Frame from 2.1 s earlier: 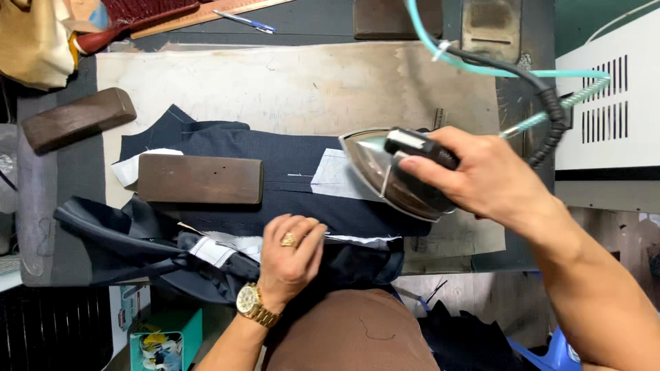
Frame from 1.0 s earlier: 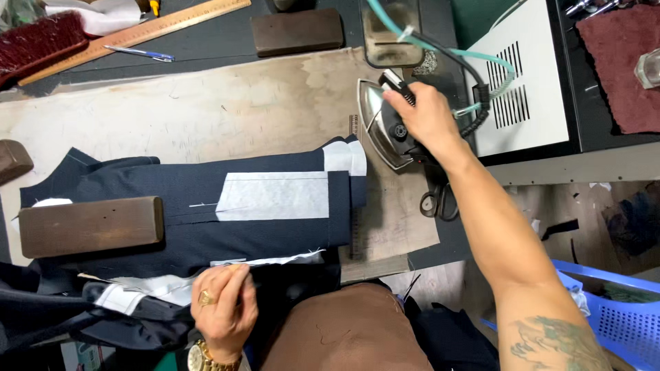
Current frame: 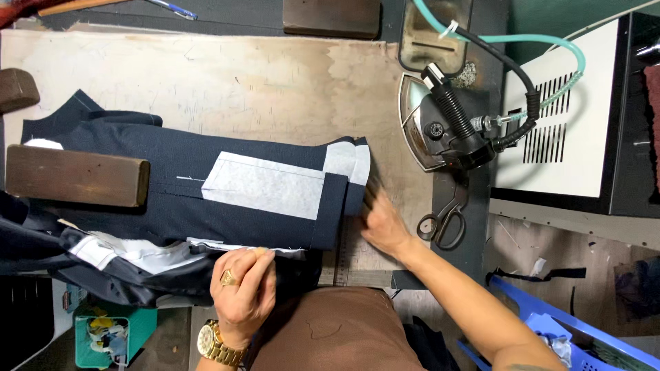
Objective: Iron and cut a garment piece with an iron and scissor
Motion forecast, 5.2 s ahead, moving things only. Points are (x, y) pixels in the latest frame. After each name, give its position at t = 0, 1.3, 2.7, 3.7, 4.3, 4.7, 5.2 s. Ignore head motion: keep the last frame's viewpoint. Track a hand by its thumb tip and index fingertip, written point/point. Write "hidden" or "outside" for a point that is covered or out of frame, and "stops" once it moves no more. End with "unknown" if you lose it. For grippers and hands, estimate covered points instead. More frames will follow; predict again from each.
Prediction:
steam iron: (441, 124) (441, 124) (441, 124) (441, 124) (423, 122) (364, 149) (215, 194)
navy garment with white interfacing: (186, 201) (174, 210) (204, 212) (207, 207) (203, 212) (189, 209) (162, 218)
left hand: (270, 260)/(272, 254) (227, 181)/(219, 157) (207, 242)/(198, 228) (163, 248)/(140, 237) (158, 251)/(130, 243) (19, 282)/outside outside
right hand: (360, 215)/(362, 214) (340, 169)/(343, 161) (282, 231)/(287, 213) (310, 218)/(314, 207) (412, 120)/(437, 79) (327, 125)/(347, 149) (122, 227)/(151, 190)

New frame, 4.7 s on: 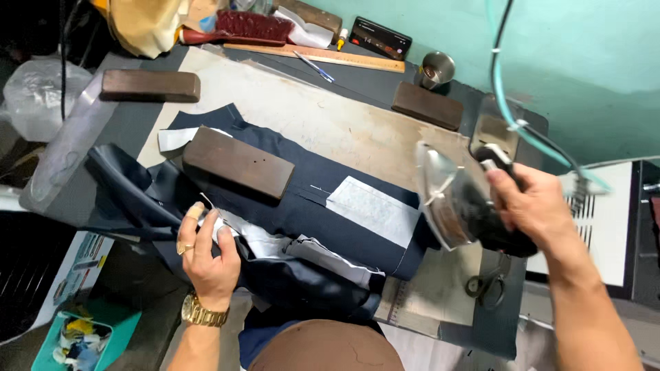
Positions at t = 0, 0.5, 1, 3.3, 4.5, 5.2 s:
steam iron: (469, 201) (345, 205) (355, 204) (355, 204) (344, 203) (343, 200)
navy garment with white interfacing: (289, 216) (258, 212) stops
brown wooden pressing block: (427, 106) (427, 106) (428, 104) (256, 153) (250, 154) (259, 154)
left hand: (220, 224)/(216, 212) (197, 197)/(195, 184) (198, 229)/(191, 220) (238, 181)/(220, 139) (216, 156)/(219, 146) (252, 175)/(245, 148)
right hand: (487, 172)/(492, 192) (319, 202)/(342, 184) (444, 109)/(456, 100) (167, 196)/(177, 198) (317, 187)/(336, 179) (315, 195)/(340, 182)

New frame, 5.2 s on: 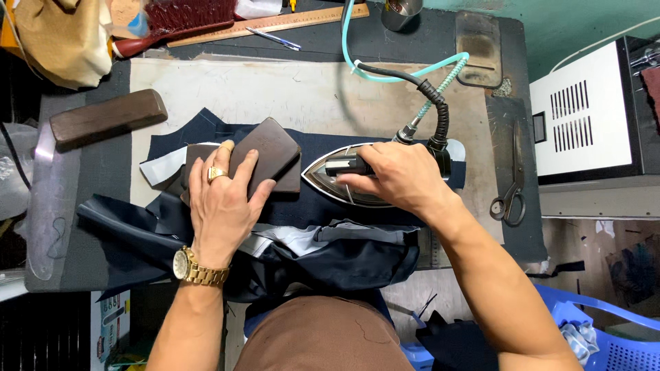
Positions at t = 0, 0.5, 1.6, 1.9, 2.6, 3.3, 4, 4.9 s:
steam iron: (363, 173) (367, 175) (554, 130) (518, 63) (498, 58) stops
brown wooden pressing block: (260, 155) (264, 150) (358, 174) stops
clear plastic straight ruler: (436, 249) (436, 249) (436, 249) (436, 249) (436, 249) (436, 249) (487, 193) (488, 167)
left hand: (271, 181)/(253, 155) (274, 183)/(261, 150) (374, 191)/(385, 171) (372, 200)/(384, 169) (392, 190)/(385, 166) (384, 198)/(382, 170) (387, 200)/(386, 170) (404, 208)/(405, 186)
right hand: (344, 180)/(363, 158) (347, 181)/(372, 163) (571, 97)/(581, 117) (535, 23)/(537, 44) (432, 150)/(429, 146) (482, 208)/(481, 213) (495, 197)/(504, 185) (487, 176)/(492, 185)

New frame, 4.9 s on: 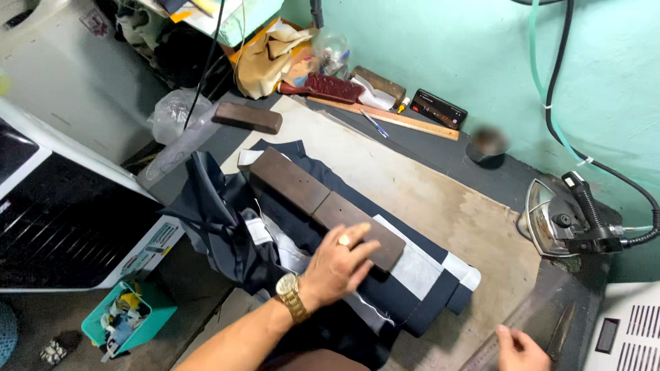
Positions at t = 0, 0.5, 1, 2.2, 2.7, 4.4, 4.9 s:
steam iron: (567, 218) (567, 218) (567, 218) (567, 218) (567, 218) (557, 217) (506, 224)
navy garment with white interfacing: (299, 232) (299, 232) (299, 232) (299, 232) (310, 228) (335, 223) (317, 221)
brown wooden pressing block: (290, 181) (290, 181) (290, 181) (256, 116) (239, 121) stops
brown wooden pressing block: (361, 231) (361, 231) (361, 231) (351, 223) (460, 349) (442, 352) (442, 352)
clear plastic straight ruler: (510, 325) (422, 254) (264, 125) (294, 142) stops
left hand: (369, 265)/(377, 245) (296, 250)/(313, 240) (254, 133)/(259, 119) (256, 130)/(262, 111) (245, 158)/(253, 168) (272, 208)/(263, 187) (258, 214)/(248, 197)
right hand: (499, 327)/(501, 342) (336, 258)/(340, 251) (336, 253)/(348, 246) (338, 243)/(355, 219) (442, 350)/(474, 363) (558, 239)/(575, 223) unknown

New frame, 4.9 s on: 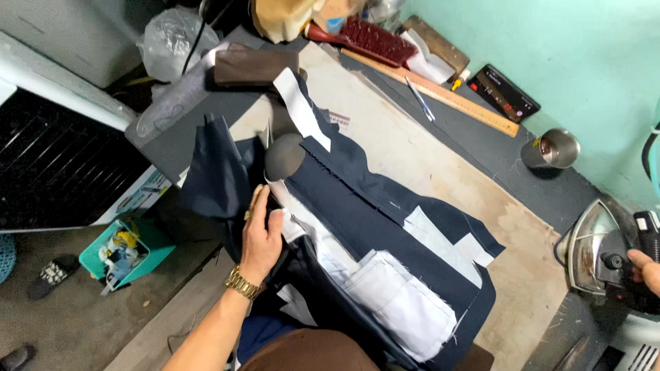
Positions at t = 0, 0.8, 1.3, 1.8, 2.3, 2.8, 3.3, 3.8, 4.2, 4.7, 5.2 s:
steam iron: (568, 259) (418, 274) (325, 189) (300, 161) (318, 185) (524, 327) (568, 316) (559, 307) (559, 309) (564, 311) (564, 311)
navy garment with white interfacing: (345, 227) (321, 211) (319, 201) (350, 185) (334, 196) (335, 222) (343, 231) (343, 231) (343, 231) (343, 226) (343, 233)
brown wooden pressing block: (256, 68) (256, 68) (256, 68) (256, 68) (256, 68) (256, 68) (264, 73) (252, 79) (274, 169) (249, 119) (243, 115)
left hand: (277, 211)/(265, 187) (262, 127)/(270, 143) (324, 124)/(322, 130) (324, 122)/(325, 130) (322, 125)/(323, 131) (318, 121)/(310, 126) (266, 79)/(264, 61) (260, 111)/(257, 74) (253, 179)/(276, 154) (265, 128)/(269, 128) (274, 137)/(264, 153)

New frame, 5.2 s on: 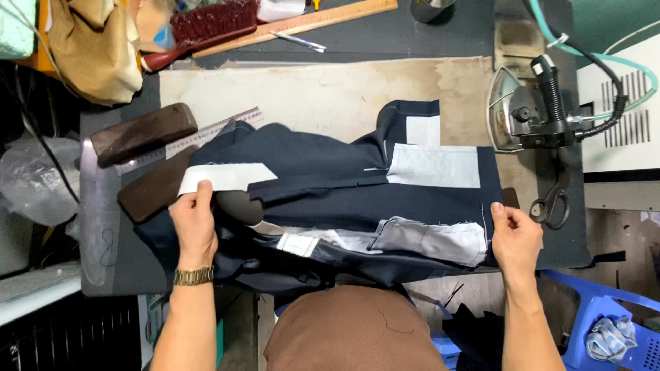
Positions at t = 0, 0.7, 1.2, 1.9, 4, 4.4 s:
navy garment with white interfacing: (330, 201) (338, 199) (333, 212) (336, 187) (277, 35) (333, 93)
left hand: (204, 182)/(209, 202) (220, 251)/(210, 242) (256, 293)/(271, 290) (252, 301)/(262, 298) outside/(1, 67) (266, 74)/(329, 68)
right hand: (495, 202)/(496, 207) (473, 136)/(484, 126) (411, 149)/(413, 136) (212, 241)/(202, 212) outside (465, 149)/(455, 140)

